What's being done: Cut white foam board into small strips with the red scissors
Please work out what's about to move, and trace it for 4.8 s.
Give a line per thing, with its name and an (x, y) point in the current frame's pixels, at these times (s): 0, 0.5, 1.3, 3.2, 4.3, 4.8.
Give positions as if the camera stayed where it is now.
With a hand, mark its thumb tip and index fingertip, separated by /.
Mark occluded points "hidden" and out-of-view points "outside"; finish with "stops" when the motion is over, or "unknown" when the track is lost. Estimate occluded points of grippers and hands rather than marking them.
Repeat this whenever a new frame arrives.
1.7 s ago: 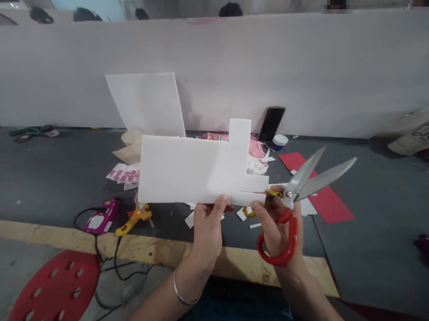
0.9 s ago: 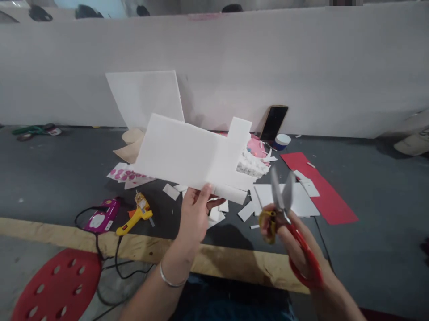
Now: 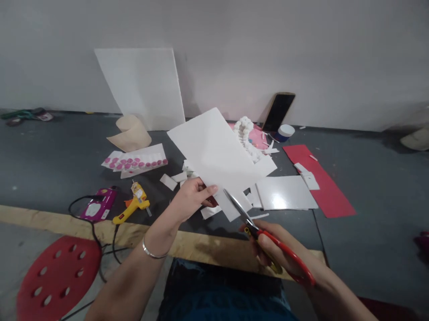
white foam board with tabs: (216, 157) (218, 159) (224, 155) (255, 178) (243, 161) (241, 162)
scissors with red and yellow handles: (255, 231) (251, 232) (244, 228) (297, 179) (276, 165) (275, 160)
left hand: (221, 186)/(218, 190) (220, 186)/(217, 189) (226, 189)/(224, 191) (234, 211)/(231, 214) (223, 185)/(220, 188) (224, 183)/(220, 187)
right hand: (255, 239)/(246, 234) (244, 236)/(243, 243) (235, 231)/(232, 231) (270, 190)/(283, 179) (254, 170)/(265, 160) unknown

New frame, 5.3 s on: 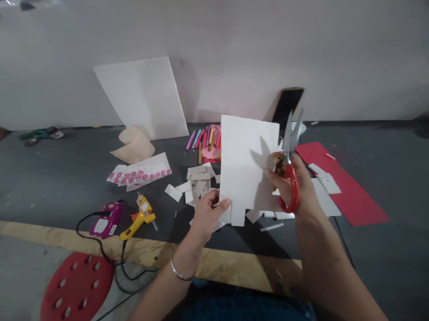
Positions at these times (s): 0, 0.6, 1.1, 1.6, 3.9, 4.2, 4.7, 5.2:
white foam board with tabs: (249, 164) (250, 168) (253, 166) (253, 167) (189, 172) (180, 174) (170, 181) (185, 182)
scissors with red and yellow handles: (286, 162) (291, 165) (297, 174) (300, 173) (301, 187) (293, 185) (296, 189) (296, 189)
small white foam strip: (254, 215) (254, 215) (254, 215) (254, 215) (254, 215) (254, 215) (258, 217) (250, 202)
small white foam strip: (225, 212) (228, 216) (221, 219) (221, 219) hidden (231, 203) (231, 203) hidden
left hand: (232, 198)/(230, 197) (234, 205)/(233, 204) (231, 200)/(228, 199) (232, 205)/(229, 201) (206, 195)/(196, 181) (200, 192)/(194, 186) (194, 192)/(191, 188) (212, 197)/(205, 187)
right hand: (264, 173)/(274, 159) (268, 174)/(272, 159) (280, 167)/(279, 162) (269, 176)/(276, 162) (289, 188)/(292, 178) (290, 194)/(287, 178) (264, 215)/(252, 206) (244, 201)/(243, 191)

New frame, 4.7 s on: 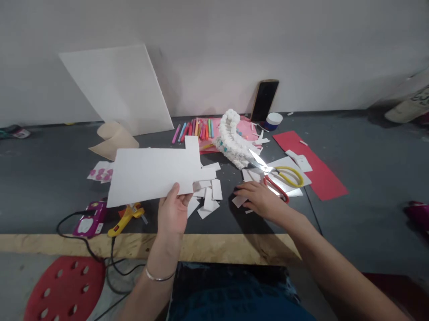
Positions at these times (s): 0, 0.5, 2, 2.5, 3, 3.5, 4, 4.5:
white foam board with tabs: (156, 174) (170, 173) (166, 169) (169, 167) (169, 164) (173, 152) stops
small white foam strip: (240, 200) (230, 182) (219, 187) (224, 187) (224, 186) (221, 183) (215, 185) (211, 186)
left hand: (180, 183)/(177, 180) (197, 185)/(191, 178) (211, 187)/(200, 178) (208, 186)/(198, 174) (207, 186)/(198, 174) (210, 187)/(206, 181) (208, 188)/(208, 185) (207, 188)/(207, 186)
right hand: (247, 200)/(236, 193) (228, 187)/(226, 178) (219, 195)/(218, 181) (230, 188)/(229, 186) (231, 188)/(231, 190) (228, 189)/(230, 192) (223, 192)/(226, 195) (221, 193)/(224, 196)

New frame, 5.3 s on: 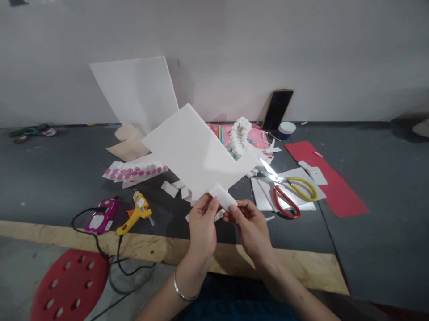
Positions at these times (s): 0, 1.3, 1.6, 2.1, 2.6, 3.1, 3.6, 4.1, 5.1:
white foam board with tabs: (195, 152) (198, 153) (198, 146) (200, 153) (187, 148) (191, 140) (201, 146) (209, 145) (205, 151)
scissors with red and yellow handles: (280, 182) (280, 182) (280, 182) (281, 182) (288, 217) (252, 231) (250, 229) (277, 207) (268, 203)
small white foam strip: (223, 197) (223, 197) (219, 196) (214, 198) (204, 190) (211, 190) (219, 195) (229, 199) (227, 197)
left hand: (218, 196)/(219, 191) (220, 195)/(221, 191) (216, 193)/(215, 188) (212, 193)/(207, 191) (201, 185)/(196, 184) (208, 186)/(202, 183) (215, 191)/(208, 188) (225, 193)/(218, 189) (223, 191)/(218, 187)
right hand: (231, 204)/(234, 206) (230, 205)/(234, 208) (251, 204)/(250, 199) (284, 196)/(288, 190) (286, 229)/(280, 209) (247, 247)/(238, 231) (244, 242)/(236, 233) (255, 207)/(258, 197) (238, 207)/(251, 195)

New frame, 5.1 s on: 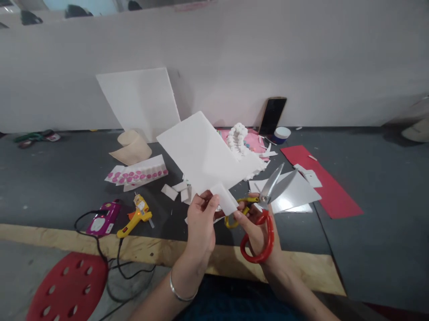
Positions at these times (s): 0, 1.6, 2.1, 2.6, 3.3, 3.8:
white foam board with tabs: (203, 155) (207, 147) (209, 147) (215, 150) (219, 147) (215, 141)
scissors with red and yellow handles: (262, 203) (250, 233) (245, 223) (249, 220) (254, 216) (276, 205)
small white foam strip: (225, 199) (225, 194) (223, 190) (226, 186) (226, 183) (231, 187)
left hand: (220, 193)/(215, 189) (223, 190)/(215, 189) (221, 184)/(214, 183) (224, 181)/(218, 180) (224, 178)/(219, 177) (230, 182)/(222, 178)
right hand: (235, 208)/(247, 197) (257, 237)/(242, 224) (245, 233)/(233, 221) (247, 223)/(241, 230) (249, 221)/(238, 226) (258, 208)/(260, 200)

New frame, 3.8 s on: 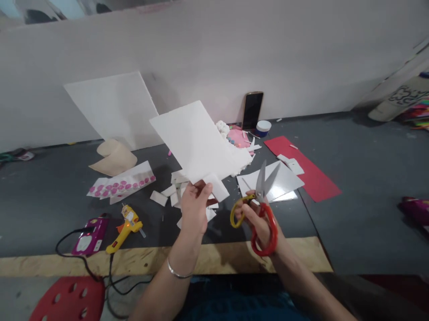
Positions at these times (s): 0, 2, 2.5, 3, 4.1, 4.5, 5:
white foam board with tabs: (196, 144) (197, 137) (170, 137) (193, 142) (164, 134) (170, 133) (178, 137)
scissors with red and yellow handles: (259, 200) (238, 169) (232, 182) (242, 176) (241, 179) (233, 191) (228, 191)
small white foam strip: (217, 187) (216, 172) (195, 168) (210, 172) (194, 168) (199, 169) (202, 169)
left hand: (214, 183)/(207, 179) (216, 171)/(212, 171) (191, 168)/(188, 168) (206, 171)/(206, 170) (192, 167)/(188, 168) (196, 168)/(192, 166) (199, 168)/(195, 169)
right hand: (244, 204)/(247, 196) (219, 175)/(228, 166) (227, 189)/(225, 181) (221, 181)/(231, 170) (235, 186)/(232, 177) (228, 201)/(231, 199) (225, 200)/(229, 202)

